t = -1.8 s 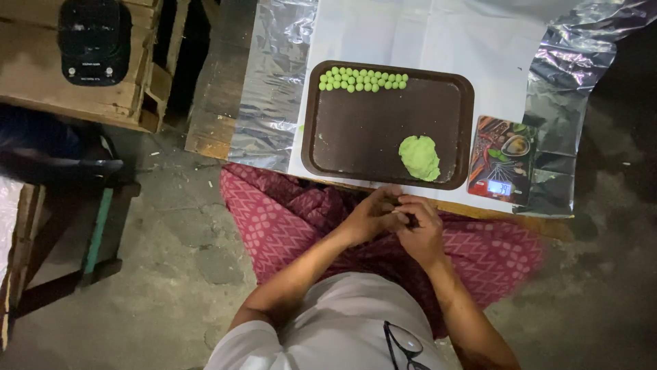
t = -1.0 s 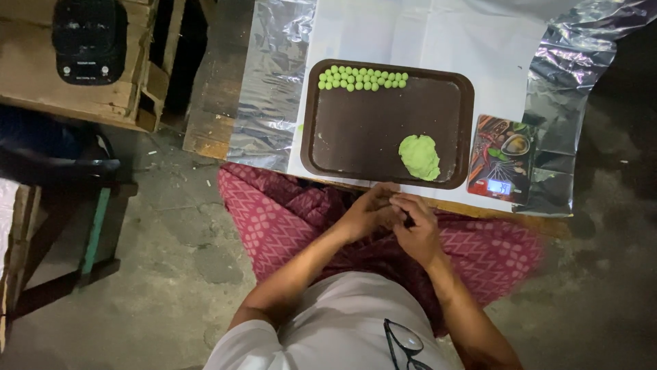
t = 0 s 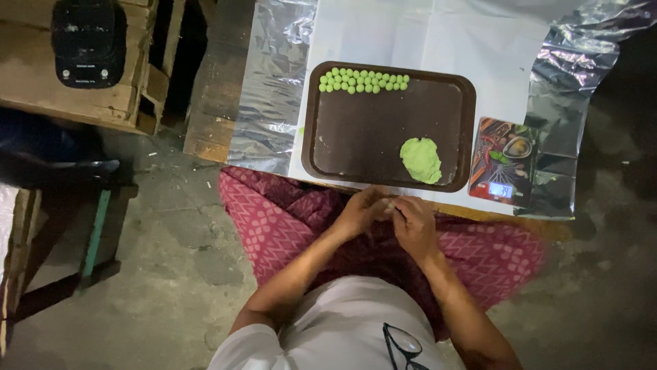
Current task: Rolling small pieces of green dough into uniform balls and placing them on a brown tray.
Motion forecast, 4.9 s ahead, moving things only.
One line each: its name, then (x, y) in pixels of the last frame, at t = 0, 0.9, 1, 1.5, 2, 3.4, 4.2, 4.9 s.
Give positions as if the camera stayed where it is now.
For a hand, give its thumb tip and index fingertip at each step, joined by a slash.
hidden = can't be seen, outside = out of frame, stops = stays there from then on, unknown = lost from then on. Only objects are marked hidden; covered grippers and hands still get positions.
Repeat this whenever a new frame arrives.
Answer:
small green dough ball: (389, 207) (387, 90) stops
small piece of green dough: hidden hidden hidden hidden hidden hidden (437, 179) (456, 185)
left hand: (386, 200)/(389, 196) (363, 163)/(367, 163) (363, 164)/(367, 162) (366, 164)/(370, 161) (368, 174)/(368, 168) (428, 175)/(432, 155) stops
right hand: (394, 205)/(391, 198) (389, 92)/(393, 89) (390, 93)/(392, 88) (390, 95)/(392, 92) (442, 179)/(447, 174) (450, 182)/(451, 179) (436, 184)/(437, 177) (463, 185)/(460, 179)

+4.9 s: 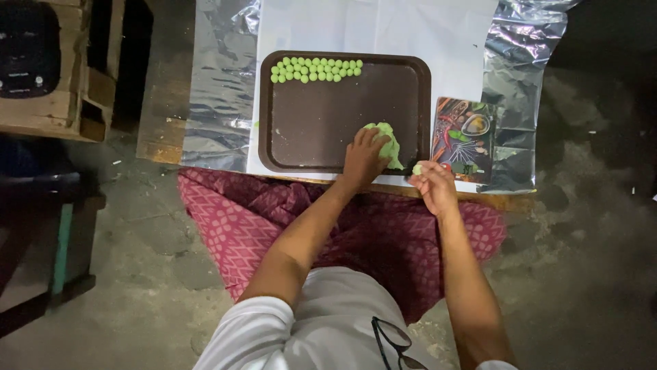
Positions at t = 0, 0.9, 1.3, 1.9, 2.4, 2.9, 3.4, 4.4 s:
small piece of green dough: (418, 170) (444, 139) (444, 139) (444, 142) (440, 140) (422, 157) (378, 187) (370, 210)
left hand: (387, 160)/(388, 139) (386, 159)/(388, 137) (383, 163)/(387, 139) (383, 160)/(386, 137) (380, 160)/(383, 136) (379, 165)/(380, 144) (376, 186)/(376, 187) (363, 212)/(366, 216)
right hand: (424, 168)/(422, 163) (439, 154)/(436, 153) (392, 169)/(398, 159) (445, 147)/(446, 143) (439, 145)/(443, 139) (424, 160)/(426, 153) (377, 192)/(377, 188) (366, 214)/(365, 204)

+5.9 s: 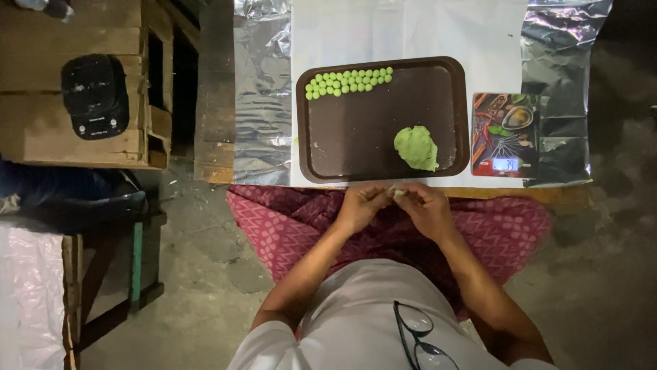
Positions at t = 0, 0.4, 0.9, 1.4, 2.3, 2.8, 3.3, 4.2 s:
small piece of green dough: (398, 193) (403, 193) (401, 197) (404, 212) (391, 192) (393, 193) (394, 205) (396, 208)
left hand: (391, 195)/(392, 193) (400, 201)/(402, 192) (398, 197)/(392, 188) (402, 205)/(403, 201) (387, 192)/(390, 191) (389, 189)/(398, 192) (391, 196)/(394, 204) (387, 198)/(401, 204)
right hand: (395, 197)/(398, 186) (404, 191)/(405, 191) (403, 197)/(400, 196) (397, 219)/(398, 203) (391, 196)/(395, 190) (394, 193)/(395, 189) (392, 207)/(398, 199) (390, 206)/(394, 190)

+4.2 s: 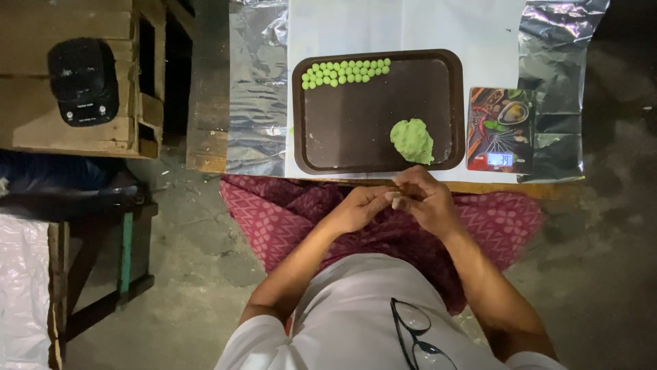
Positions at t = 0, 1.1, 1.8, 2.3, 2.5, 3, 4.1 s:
small piece of green dough: (396, 202) (393, 187) (389, 189) (396, 207) (392, 192) (397, 205) (388, 194)
left hand: (387, 192)/(401, 199) (386, 185)/(396, 189) (388, 193)/(386, 177) (391, 202)/(399, 206) (390, 195)/(398, 191) (392, 200)/(400, 200) (378, 189)/(393, 199)
right hand: (391, 200)/(394, 184) (393, 191)/(399, 186) (387, 195)/(392, 182) (394, 211)/(396, 201) (393, 195)/(394, 188) (392, 209)/(393, 185) (383, 201)/(385, 184)

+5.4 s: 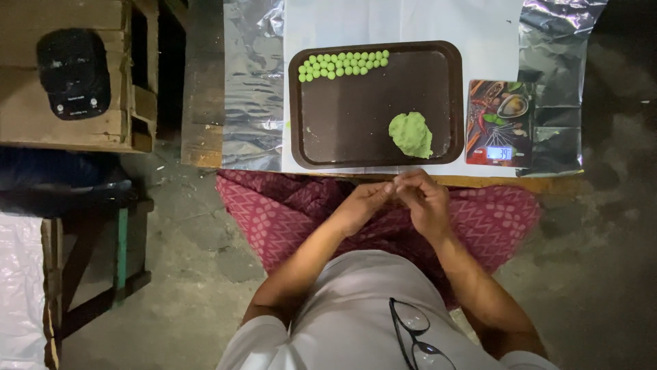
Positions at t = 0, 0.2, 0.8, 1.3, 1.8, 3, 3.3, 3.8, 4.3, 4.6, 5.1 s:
small piece of green dough: (395, 188) (393, 186) (391, 184) (392, 205) (391, 195) (394, 186) (392, 190) (391, 197) (397, 201) stops
left hand: (389, 183)/(404, 189) (385, 178)/(396, 189) (387, 187)/(401, 190) (387, 189)/(396, 203) (381, 186)/(392, 200) (389, 184)/(402, 193) (384, 182)/(393, 200) stops
right hand: (399, 188)/(397, 184) (397, 185)/(395, 167) (393, 186)/(392, 181) (389, 205)/(391, 191) (393, 190)/(393, 186) (393, 190)/(392, 182) (393, 189)/(395, 175) (387, 195)/(392, 183) (384, 207)/(391, 183) (385, 201)/(391, 187) (386, 205)/(397, 187)

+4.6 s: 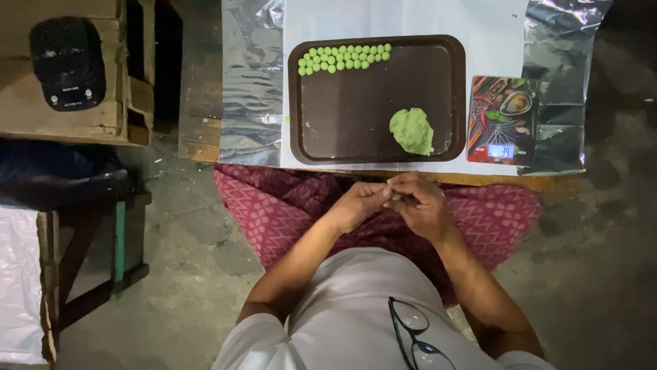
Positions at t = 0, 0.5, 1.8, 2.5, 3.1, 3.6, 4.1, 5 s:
left hand: (391, 189)/(393, 203) (391, 189)/(393, 200) (421, 221)/(424, 154) (409, 201)/(413, 137) (430, 248)/(441, 168) (405, 203)/(417, 138) (421, 215)/(424, 151) (425, 262)/(442, 190)
right hand: (385, 200)/(390, 185) (386, 203)/(396, 185) (467, 172)/(438, 134) (438, 175)/(406, 172) (455, 162)/(429, 130) (452, 161)/(406, 135) (456, 171)/(419, 181) (445, 181)/(407, 152)

